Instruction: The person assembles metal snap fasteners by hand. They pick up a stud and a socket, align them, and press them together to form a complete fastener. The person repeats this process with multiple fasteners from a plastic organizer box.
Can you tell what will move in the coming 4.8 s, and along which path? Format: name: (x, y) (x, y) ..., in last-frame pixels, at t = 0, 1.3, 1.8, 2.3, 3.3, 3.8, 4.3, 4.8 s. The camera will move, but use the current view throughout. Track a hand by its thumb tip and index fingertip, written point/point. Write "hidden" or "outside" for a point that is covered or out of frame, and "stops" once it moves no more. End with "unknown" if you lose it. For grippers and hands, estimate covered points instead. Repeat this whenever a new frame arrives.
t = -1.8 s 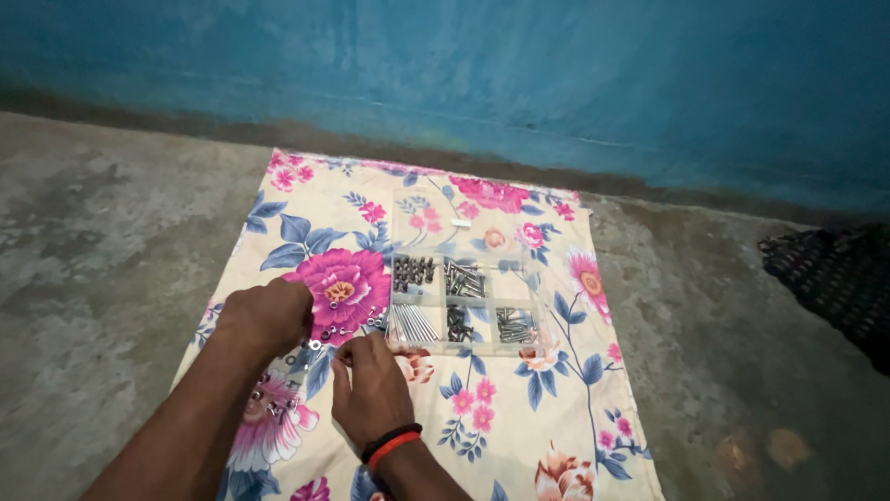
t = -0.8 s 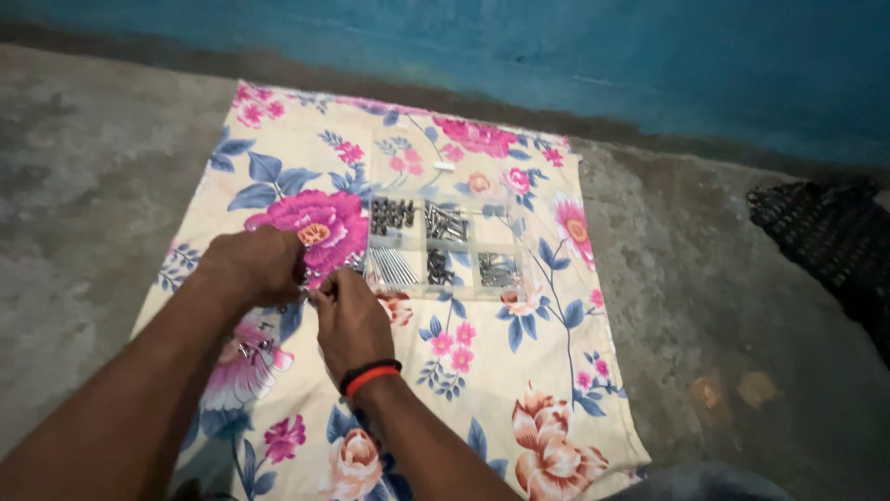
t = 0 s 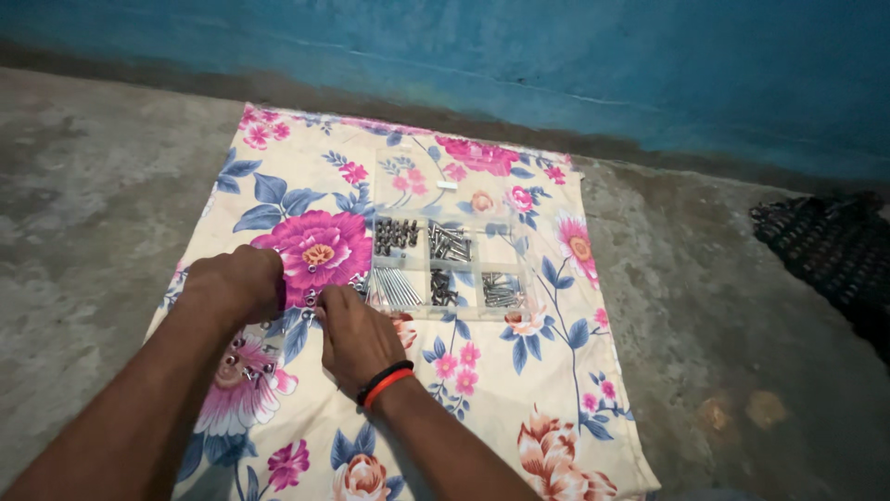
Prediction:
left hand: (266, 303)/(264, 293) (300, 316)/(293, 301) (307, 318)/(301, 305) (312, 304)/(300, 298) (253, 328)/(252, 305) (258, 320)/(262, 307) (318, 296)/(318, 287) (327, 301)/(324, 297)
right hand: (318, 314)/(324, 305) (316, 313)/(323, 306) (318, 313)/(319, 305) (337, 307)/(327, 298) (323, 308)/(327, 292) (323, 307)/(323, 298) (337, 300)/(341, 291) (346, 300)/(341, 290)

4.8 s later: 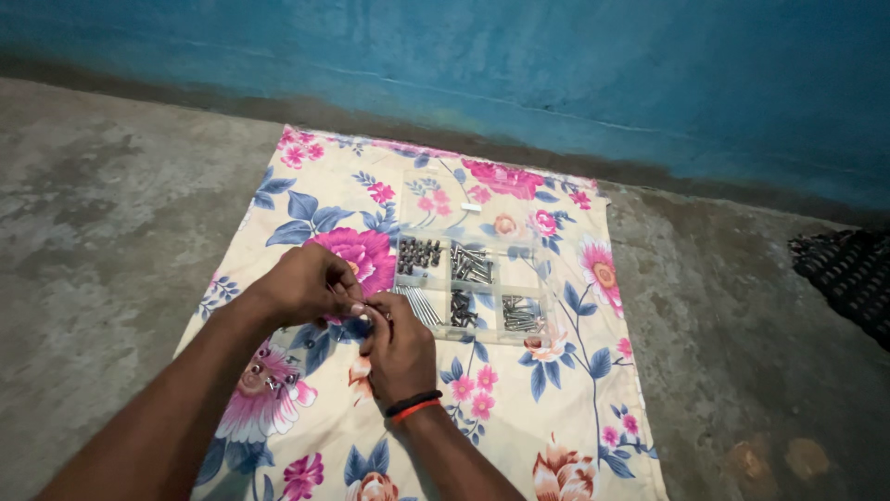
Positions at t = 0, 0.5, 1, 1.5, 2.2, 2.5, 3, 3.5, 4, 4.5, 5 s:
small silver metal ring: (363, 306) (362, 302) hidden hidden (498, 323) (495, 319) (497, 317) (497, 315) (500, 313) (499, 311) (503, 318)
left hand: (356, 310)/(354, 306) (355, 306)/(355, 301) (387, 318)/(358, 293) (488, 324)/(483, 286) (497, 327)/(498, 308) (489, 325)/(490, 313) (490, 322)/(492, 314) (495, 317)/(493, 315) (498, 319)/(494, 322) (494, 317)/(486, 313) (495, 321)/(492, 320)
right hand: (375, 311)/(370, 300) (373, 312)/(371, 300) (424, 324)/(426, 320) (499, 321)/(482, 315) (506, 317)/(496, 317) (504, 319)/(492, 318) (506, 319)/(500, 310) (506, 317)/(504, 310) (508, 316)/(508, 308) (514, 318)/(503, 301) (508, 327)/(506, 304)

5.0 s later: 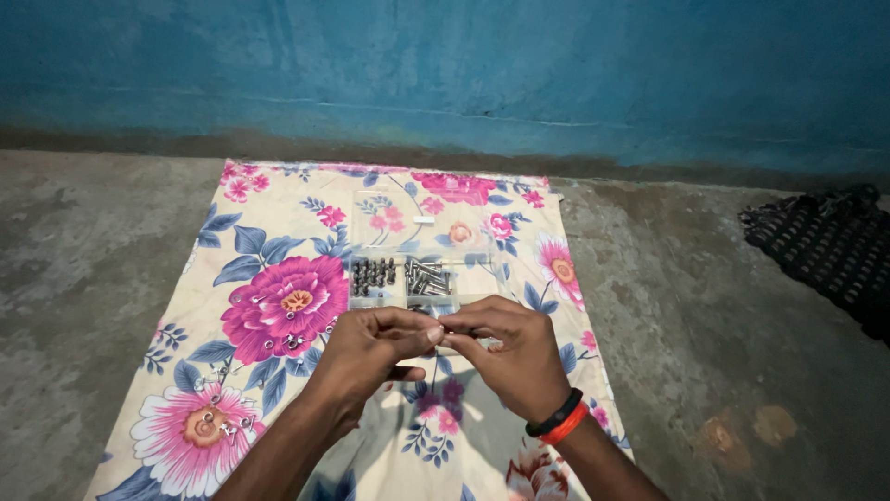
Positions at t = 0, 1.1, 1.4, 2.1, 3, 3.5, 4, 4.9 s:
small silver metal ring: (444, 331) (452, 322) (453, 322) (449, 318) (515, 256) (506, 263) (502, 266) hidden
left hand: (436, 336)/(436, 334) (441, 324)/(447, 331) (441, 327)/(444, 331) (449, 336)/(446, 318) (424, 339)/(424, 288) (419, 367)/(416, 304) (421, 374)/(416, 309) (274, 303)/(259, 280)
right hand: (448, 340)/(443, 317) (453, 330)/(448, 311) (449, 331)/(445, 313) (464, 324)/(457, 322) (520, 267)/(518, 254) (508, 272)/(507, 262) (507, 273)/(505, 263) (480, 289)/(475, 281)

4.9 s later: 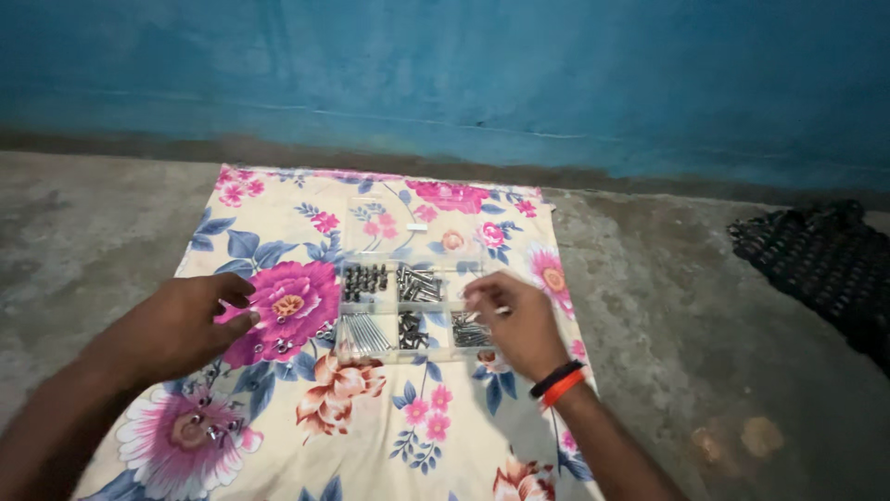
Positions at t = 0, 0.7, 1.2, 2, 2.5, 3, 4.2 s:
left hand: (267, 312)/(253, 289) (243, 328)/(242, 322) (280, 350)/(281, 336) (295, 356)/(301, 329) (300, 348)/(296, 336) (295, 359)/(295, 336) (380, 378)/(393, 340)
right hand: (473, 299)/(467, 292) (440, 360)/(435, 354) (439, 363)/(438, 357) (386, 421)/(373, 405) (389, 426)/(384, 416) (388, 428)/(385, 420) (413, 352)/(397, 338)

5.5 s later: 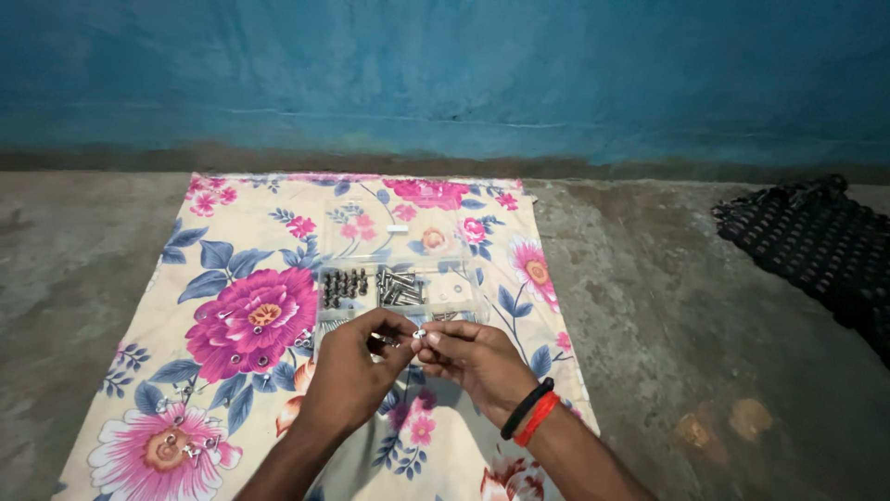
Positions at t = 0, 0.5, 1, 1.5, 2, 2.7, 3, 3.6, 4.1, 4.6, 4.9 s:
shiny silver fastener piece: (419, 334) (435, 325) (422, 333) stops

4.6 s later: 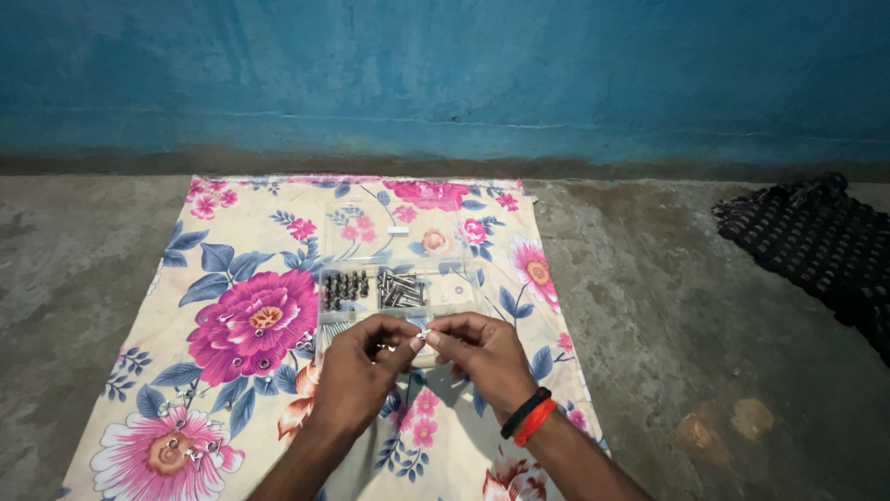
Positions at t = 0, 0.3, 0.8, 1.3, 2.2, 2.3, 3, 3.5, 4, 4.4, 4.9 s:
shiny silver fastener piece: (424, 334) (421, 339) (474, 301) (467, 280) (448, 285) stops
left hand: (418, 344)/(417, 340) (417, 347)/(415, 343) (409, 377)/(411, 345) (417, 389)/(422, 357) (214, 358)/(221, 344) (219, 364)/(222, 351) (267, 354)/(271, 352) (280, 350)/(283, 343) (292, 366)/(285, 356) (281, 364)/(286, 353) (374, 359)/(386, 330)
right hand: (433, 340)/(431, 334) (429, 347)/(429, 338) (476, 310)/(479, 303) (476, 291)/(475, 276) (483, 298)/(482, 288) (477, 299)/(477, 288) (432, 316)/(431, 310) (426, 325)/(423, 318) (425, 327)/(422, 320) (425, 329)/(424, 323) (428, 323)/(395, 333)

